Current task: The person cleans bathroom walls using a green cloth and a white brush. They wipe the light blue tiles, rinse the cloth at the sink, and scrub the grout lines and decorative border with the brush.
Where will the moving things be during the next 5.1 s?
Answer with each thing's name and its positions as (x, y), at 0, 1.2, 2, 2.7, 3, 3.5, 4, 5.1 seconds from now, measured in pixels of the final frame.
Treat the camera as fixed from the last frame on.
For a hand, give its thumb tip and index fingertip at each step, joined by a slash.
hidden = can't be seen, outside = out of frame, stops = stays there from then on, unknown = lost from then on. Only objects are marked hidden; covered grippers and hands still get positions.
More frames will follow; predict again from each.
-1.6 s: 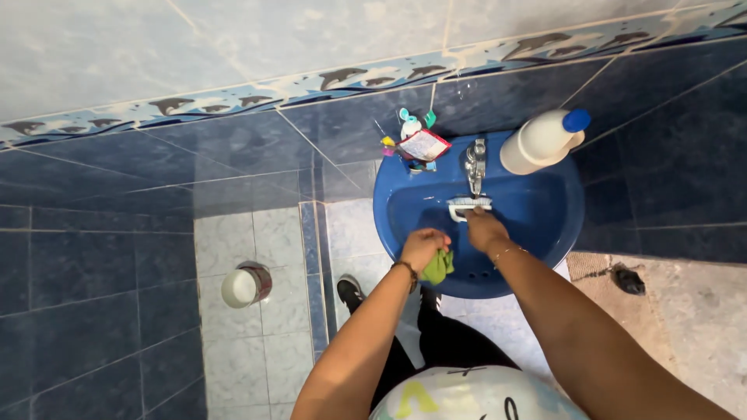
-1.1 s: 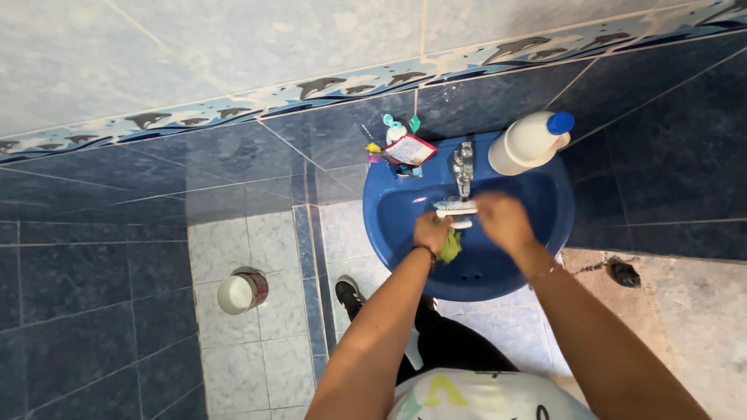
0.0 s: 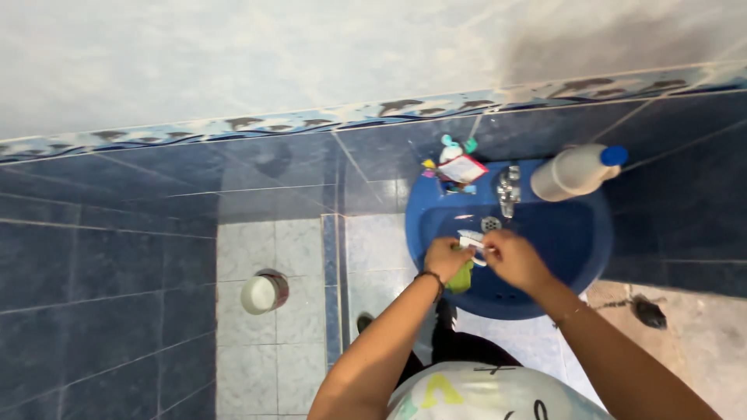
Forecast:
green cloth: (460, 276) (176, 278) (101, 192) outside outside outside outside outside
white scrub brush: (473, 245) (213, 167) (197, 147) (206, 146) (191, 142) (158, 142) (164, 138) (124, 122)
left hand: (474, 251)/(464, 251) (152, 250)/(161, 247) (89, 180)/(81, 166) outside outside (2, 131)/outside (10, 126)/outside (8, 120)/outside
right hand: (488, 251)/(487, 241) (206, 160)/(207, 159) (184, 147)/(208, 151) (187, 137)/(201, 141) (176, 136)/(189, 147) (154, 135)/(170, 145) (156, 138)/(172, 149) (109, 117)/(131, 131)

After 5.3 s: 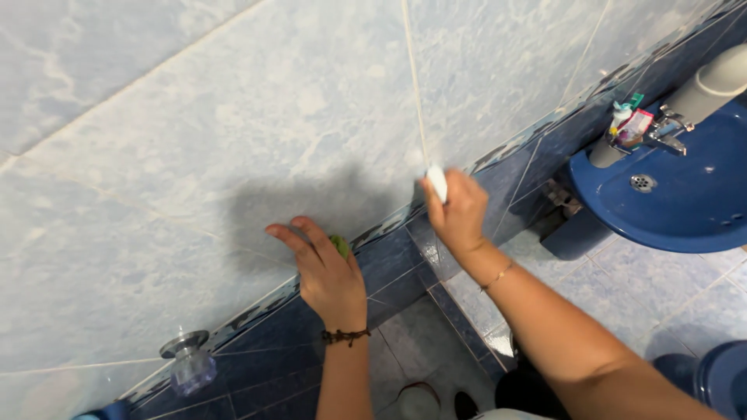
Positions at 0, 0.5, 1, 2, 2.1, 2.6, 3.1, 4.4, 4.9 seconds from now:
green cloth: (338, 246) (340, 249) (340, 250) (297, 326) (294, 335) (300, 350) (292, 366) (278, 389) (271, 404)
white scrub brush: (435, 181) (434, 138) (433, 136) (362, 244) (372, 243) (360, 248) (338, 263) (340, 266) (262, 313)
left hand: (335, 236)/(295, 215) (333, 239)/(295, 218) (326, 239)/(294, 217) (303, 310)/(247, 291) (300, 319)/(242, 300) (305, 331)/(250, 312) (297, 346)/(242, 329) (281, 367)/(225, 352) (275, 383)/(218, 370)
right hand: (422, 179)/(438, 188) (421, 146)/(442, 161) (420, 137)/(442, 153) (361, 258)/(359, 259) (366, 259)/(359, 259) (357, 267)/(348, 265) (331, 282)/(327, 282) (328, 286)/(326, 286) (256, 337)/(248, 335)

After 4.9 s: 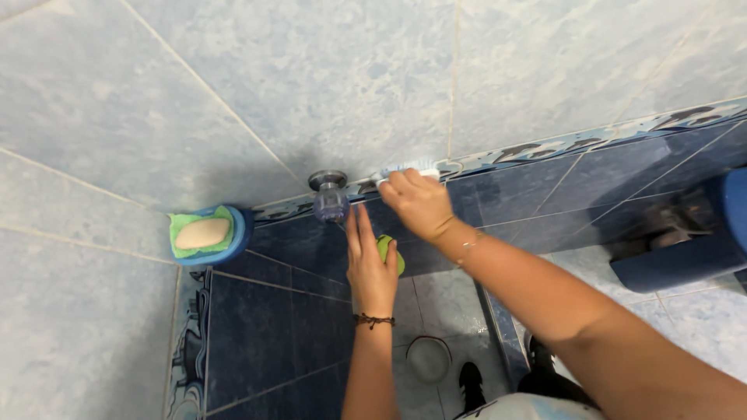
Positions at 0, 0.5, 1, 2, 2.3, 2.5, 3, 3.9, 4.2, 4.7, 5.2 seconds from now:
green cloth: (389, 254) (381, 271) (397, 277) (406, 278) (413, 270) (418, 265) (419, 264) (413, 269) (421, 274) (434, 281) (437, 276)
white scrub brush: (409, 174) (390, 180) (460, 166) (458, 185) (466, 164) (465, 188) (459, 176) (450, 148) (452, 116) (464, 119) (449, 138)
left hand: (393, 241)/(359, 205) (385, 258)/(349, 222) (400, 264)/(367, 229) (407, 265)/(378, 231) (416, 257)/(387, 223) (420, 253)/(391, 218) (422, 252)/(392, 216) (417, 252)/(388, 212) (423, 256)/(396, 219) (433, 261)/(417, 235) (434, 255)/(423, 233)
right hand: (394, 193)/(390, 188) (375, 194)/(376, 194) (451, 171)/(470, 173) (447, 184)/(457, 194) (456, 163)/(464, 175) (456, 183)/(462, 193) (447, 173)/(458, 180) (438, 138)/(457, 152) (440, 117)/(462, 133) (450, 111)/(470, 129) (441, 137)/(463, 147)

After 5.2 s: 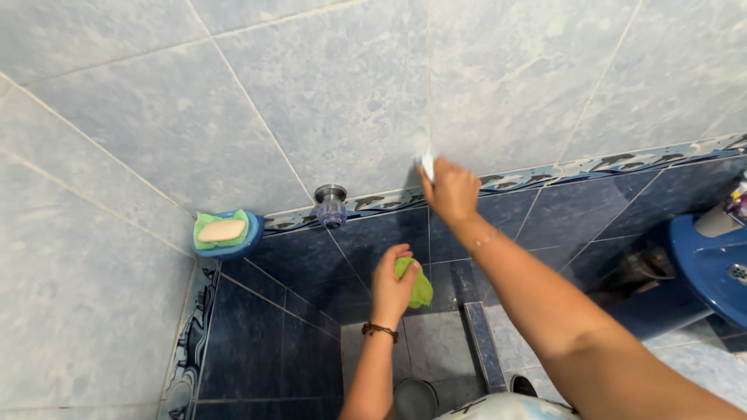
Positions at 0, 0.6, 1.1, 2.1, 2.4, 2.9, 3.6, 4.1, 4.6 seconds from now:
green cloth: (416, 283) (381, 23) (417, 140) (366, 220) (383, 202) (455, 185) (538, 178) (587, 199) (559, 236)
white scrub brush: (426, 166) (495, 175) (505, 177) (524, 218) (534, 215) (583, 194) (632, 170) (627, 155) (543, 212)
left hand: (414, 264)/(405, 247) (406, 55)/(409, 12) (425, 153)/(430, 122) (359, 219)/(346, 215) (393, 197)/(372, 191) (479, 189)/(467, 179) (561, 189)/(562, 168) (589, 200)/(592, 187) (545, 221)/(547, 212)
right hand: (420, 165)/(437, 174) (487, 169)/(495, 184) (497, 173)/(503, 187) (515, 213)/(520, 226) (526, 210)/(531, 223) (574, 189)/(576, 202) (624, 167)/(625, 180) (622, 179)/(623, 166) (588, 229)/(588, 211)

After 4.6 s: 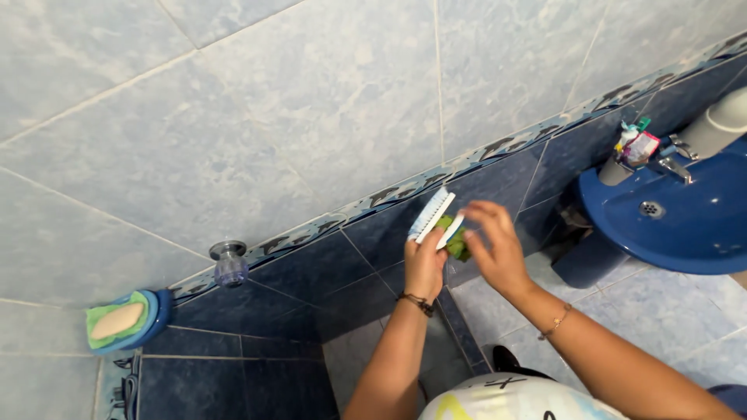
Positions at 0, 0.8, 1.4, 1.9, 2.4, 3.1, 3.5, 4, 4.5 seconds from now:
green cloth: (455, 239) (446, 209) (429, 156) (450, 124) (497, 135) (550, 161) outside (693, 28) outside
white scrub brush: (435, 218) (349, 256) (354, 246) (366, 237) (366, 243) (396, 229) (424, 203) (451, 189) (468, 154)
left hand: (437, 229)/(441, 216) (352, 264)/(366, 251) (355, 257)/(365, 243) (367, 248)/(373, 235) (368, 254)/(376, 242) (398, 241)/(402, 230) (426, 215)/(431, 207) (456, 197)/(457, 188) (475, 160)/(476, 154)
right hand: (468, 234)/(466, 215) (457, 206)/(449, 189) (383, 183)/(408, 151) (402, 149)/(428, 113) (445, 140)/(481, 125) (538, 148)/(560, 146) (522, 24)/outside (643, 36)/(688, 15) outside

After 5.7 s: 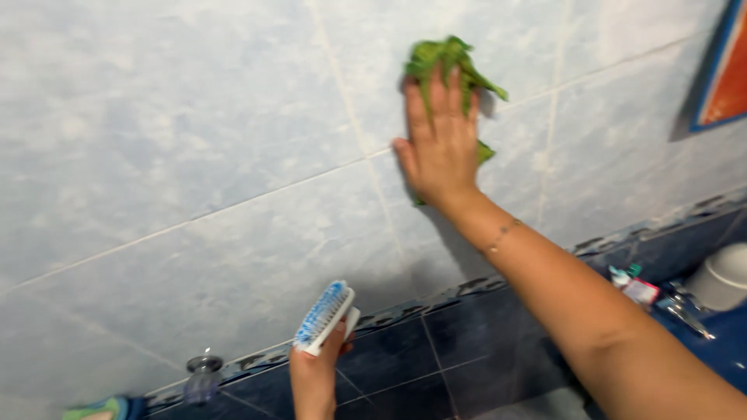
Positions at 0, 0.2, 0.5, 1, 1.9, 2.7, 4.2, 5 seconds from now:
green cloth: (449, 82) (330, 111) (297, 246) outside outside outside outside outside
white scrub brush: (328, 317) (317, 325) (272, 359) (222, 400) outside outside outside outside
left hand: (341, 324)/(341, 311) (332, 335)/(333, 323) (286, 365)/(289, 350) (227, 419)/(243, 393) outside outside outside outside
right hand: (394, 139)/(411, 88) (325, 152)/(304, 112) (307, 274)/(276, 267) (300, 416)/(271, 400) outside outside outside outside

